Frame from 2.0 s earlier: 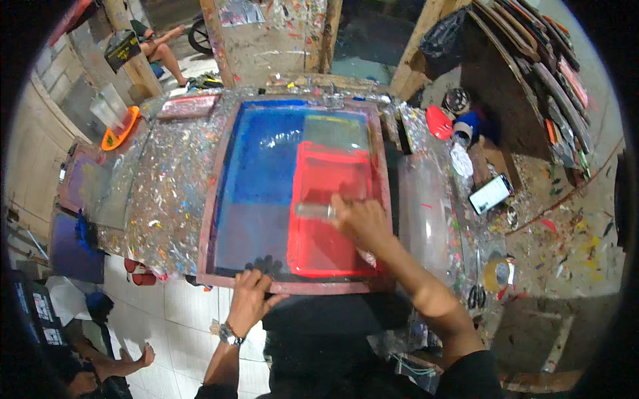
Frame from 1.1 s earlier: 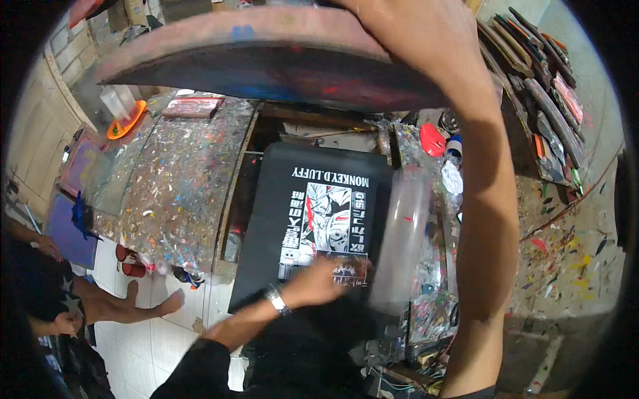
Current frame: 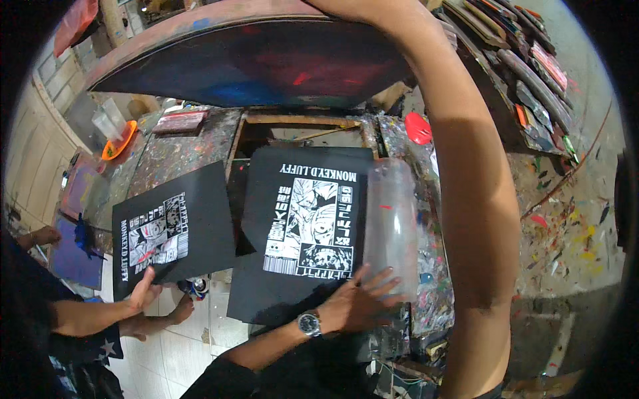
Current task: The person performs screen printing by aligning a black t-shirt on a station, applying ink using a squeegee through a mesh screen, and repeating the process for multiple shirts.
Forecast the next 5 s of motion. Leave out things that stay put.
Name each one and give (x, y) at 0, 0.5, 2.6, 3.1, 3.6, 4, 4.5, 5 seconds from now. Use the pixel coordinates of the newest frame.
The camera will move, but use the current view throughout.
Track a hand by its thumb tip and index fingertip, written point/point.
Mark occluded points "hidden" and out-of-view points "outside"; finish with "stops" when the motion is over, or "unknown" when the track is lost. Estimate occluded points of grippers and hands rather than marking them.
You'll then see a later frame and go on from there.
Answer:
wooden screen printing frame: (265, 62) (273, 62) hidden (270, 186) (279, 196) (278, 200) (286, 197) (272, 95)
squeegee: hidden hidden hidden (285, 221) (309, 174) (310, 153) (317, 268) (298, 34)
clear plastic alignment film: (391, 229) (336, 230) (328, 232) (415, 228) stops
black printed fabric piece: (305, 234) (321, 236) (316, 236) (305, 307) (305, 307) (305, 307) (305, 307) (318, 239)
left hand: (357, 299)/(377, 282) (290, 283)/(287, 250) (272, 281)/(267, 248) (221, 250)/(215, 230) (268, 298)/(250, 286) (267, 300)/(250, 286) (266, 294)/(248, 279) (277, 183)/(277, 166)

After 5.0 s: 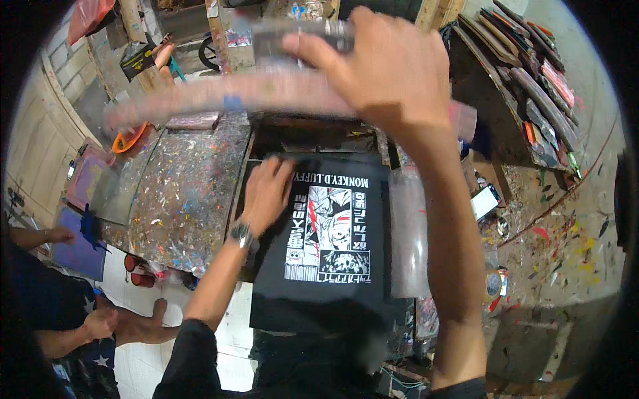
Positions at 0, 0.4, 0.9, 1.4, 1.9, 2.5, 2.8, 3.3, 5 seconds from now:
wooden screen printing frame: (290, 100) (318, 71) (295, 67) (296, 62) (291, 65) (289, 69) (295, 71) (282, 72) (275, 185)
squeegee: (319, 42) (301, 19) outside hidden hidden hidden hidden hidden (297, 214)
clear plastic alignment film: (409, 234) (409, 234) (409, 234) (380, 227) (342, 229) (338, 229) (341, 227) (332, 229) (427, 238)
black printed fabric piece: (319, 239) (323, 235) (192, 217) (185, 207) hidden hidden hidden hidden hidden
black printed fabric piece: hidden hidden (334, 229) (334, 229) (327, 227) (324, 231) (327, 230) (318, 231) (300, 301)
left hand: (279, 183)/(280, 167) (272, 156)/(275, 149) (128, 175)/(113, 159) (326, 284)/(323, 266) (281, 287)/(275, 249) (281, 286)/(275, 248) (281, 286)/(274, 248) (279, 282)/(275, 246) (228, 258)/(228, 231)
right hand: (289, 54)/(360, 50) outside/(355, 8) outside/(344, 2) outside outside outside outside outside (291, 226)/(317, 203)

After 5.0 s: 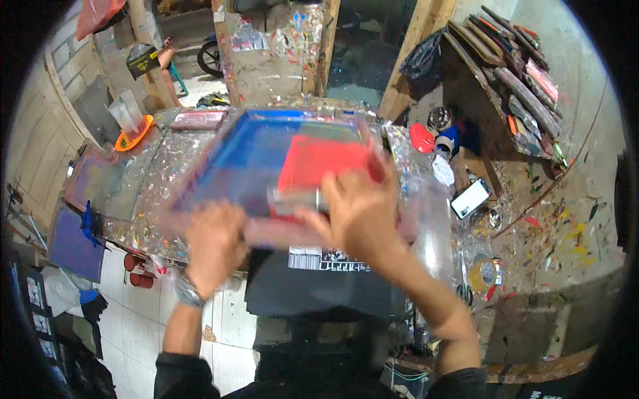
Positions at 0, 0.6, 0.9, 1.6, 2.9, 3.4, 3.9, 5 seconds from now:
wooden screen printing frame: (290, 175) (287, 191) (287, 197) (273, 106) (295, 60) (303, 62) (301, 68) hidden
squeegee: (312, 199) (320, 157) (317, 244) (325, 55) hidden hidden hidden hidden
clear plastic alignment film: (431, 219) (431, 219) (431, 219) (376, 222) (413, 219) (344, 226) (342, 225) (338, 226)
left hand: (240, 247)/(241, 220) (277, 291)/(261, 277) (275, 292)/(260, 280) (373, 287)/(366, 253) (400, 293)/(410, 268) (279, 275)/(278, 239) (284, 275)/(280, 238) (286, 271)/(280, 234)
right hand: (305, 210)/(330, 189) (317, 161)/(323, 150) (319, 251)/(329, 235) (300, 68)/(360, 58) outside/(363, 12) outside outside unknown

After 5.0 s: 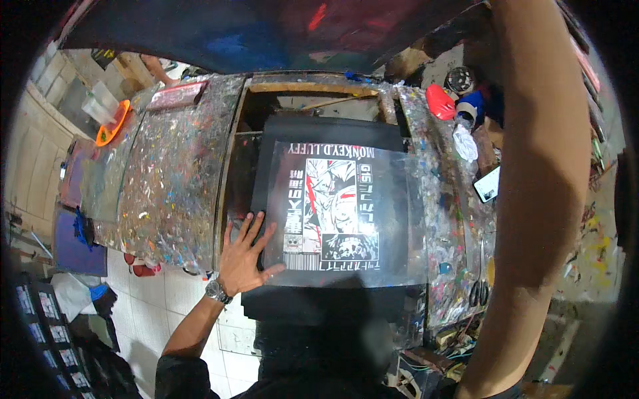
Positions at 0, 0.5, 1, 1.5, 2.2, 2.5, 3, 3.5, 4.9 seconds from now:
wooden screen printing frame: hidden (272, 87) (288, 177) (282, 179) (240, 97) outside outside (282, 2) (288, 16)
squeegee: hidden (307, 19) (321, 226) (317, 212) (306, 13) hidden hidden hidden hidden
clear plastic alignment film: (341, 214) (434, 210) (434, 210) (434, 210) (434, 210) (434, 210) (434, 210) (434, 210) (350, 211)
black printed fabric piece: (327, 217) (322, 305) (322, 305) (322, 305) (322, 305) (322, 305) (275, 186) (144, 199) (144, 199)
black printed fabric piece: hidden hidden hidden hidden hidden hidden (402, 213) (402, 213) (336, 213)
left hand: (283, 266)/(274, 225) (269, 188)/(254, 137) (269, 285)/(253, 269) (268, 291)/(252, 277) (376, 288)/(368, 255) (327, 181)/(332, 163) (174, 150)/(166, 146) (331, 268)/(329, 239) (281, 279)/(277, 242)

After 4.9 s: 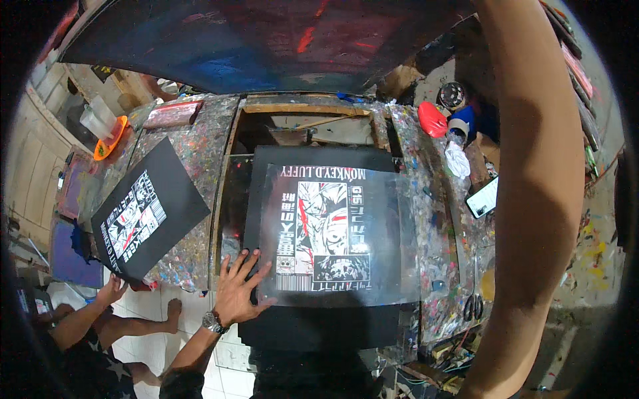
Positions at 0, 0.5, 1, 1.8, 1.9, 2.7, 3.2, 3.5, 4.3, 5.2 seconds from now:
wooden screen printing frame: (270, 45) hidden hidden (268, 209) (272, 209) (273, 208) (246, 207) (178, 126) (236, 28) (219, 56)
squeegee: hidden hidden hidden (299, 285) (299, 245) (322, 246) (314, 270) (292, 40) outside outside
clear plastic alignment film: (337, 235) (326, 235) (328, 238) (416, 280) (416, 280) (416, 280) (416, 280) (416, 280) (416, 280) (398, 269)
black printed fabric piece: (321, 239) (312, 244) (281, 350) (281, 350) (281, 350) (281, 350) (281, 350) (281, 350) (315, 226) (161, 211)
left hand: (272, 300)/(267, 264) (275, 300)/(269, 265) (281, 291)/(277, 268) (257, 311)/(241, 299) (259, 311)/(243, 298) (262, 312)/(250, 301) (251, 298)/(230, 281) (354, 271)/(357, 255) (268, 142)/(269, 137) (380, 320)/(394, 294)

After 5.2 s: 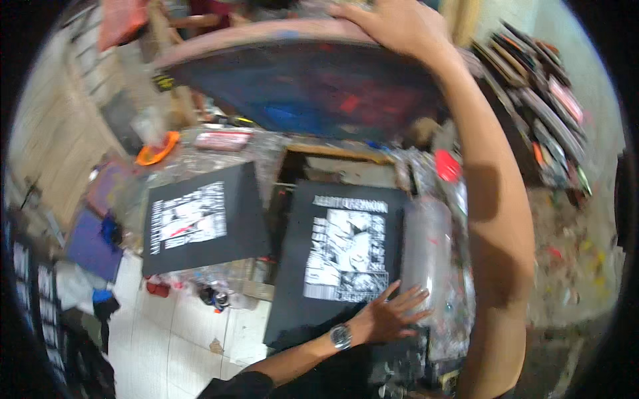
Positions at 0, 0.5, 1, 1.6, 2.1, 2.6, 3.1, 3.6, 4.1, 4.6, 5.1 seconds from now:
wooden screen printing frame: (310, 85) (334, 88) (332, 89) (336, 88) (333, 93) (330, 99) (318, 212) (324, 219) (319, 224) (310, 195) hidden
squeegee: (344, 10) hidden hidden hidden hidden hidden (337, 239) (352, 203) (339, 293) (370, 187) hidden
clear plastic alignment film: (426, 257) (374, 259) (370, 255) (369, 253) (364, 254) (370, 255) (429, 249) stops
black printed fabric piece: (339, 259) (355, 264) (355, 261) (355, 257) (354, 256) (336, 328) (336, 328) (336, 328) (336, 328) (336, 328) (352, 266)
left hand: (406, 327)/(420, 300) (300, 304)/(302, 273) (303, 304)/(304, 273) (301, 303)/(305, 272) (302, 307)/(302, 270) (309, 290)/(306, 264) (264, 276)/(268, 260) (300, 314)/(283, 301) (294, 317)/(278, 304) (317, 261)/(294, 240) (350, 208)/(350, 190)
right hand: (349, 3)/(392, 18) outside outside outside unknown

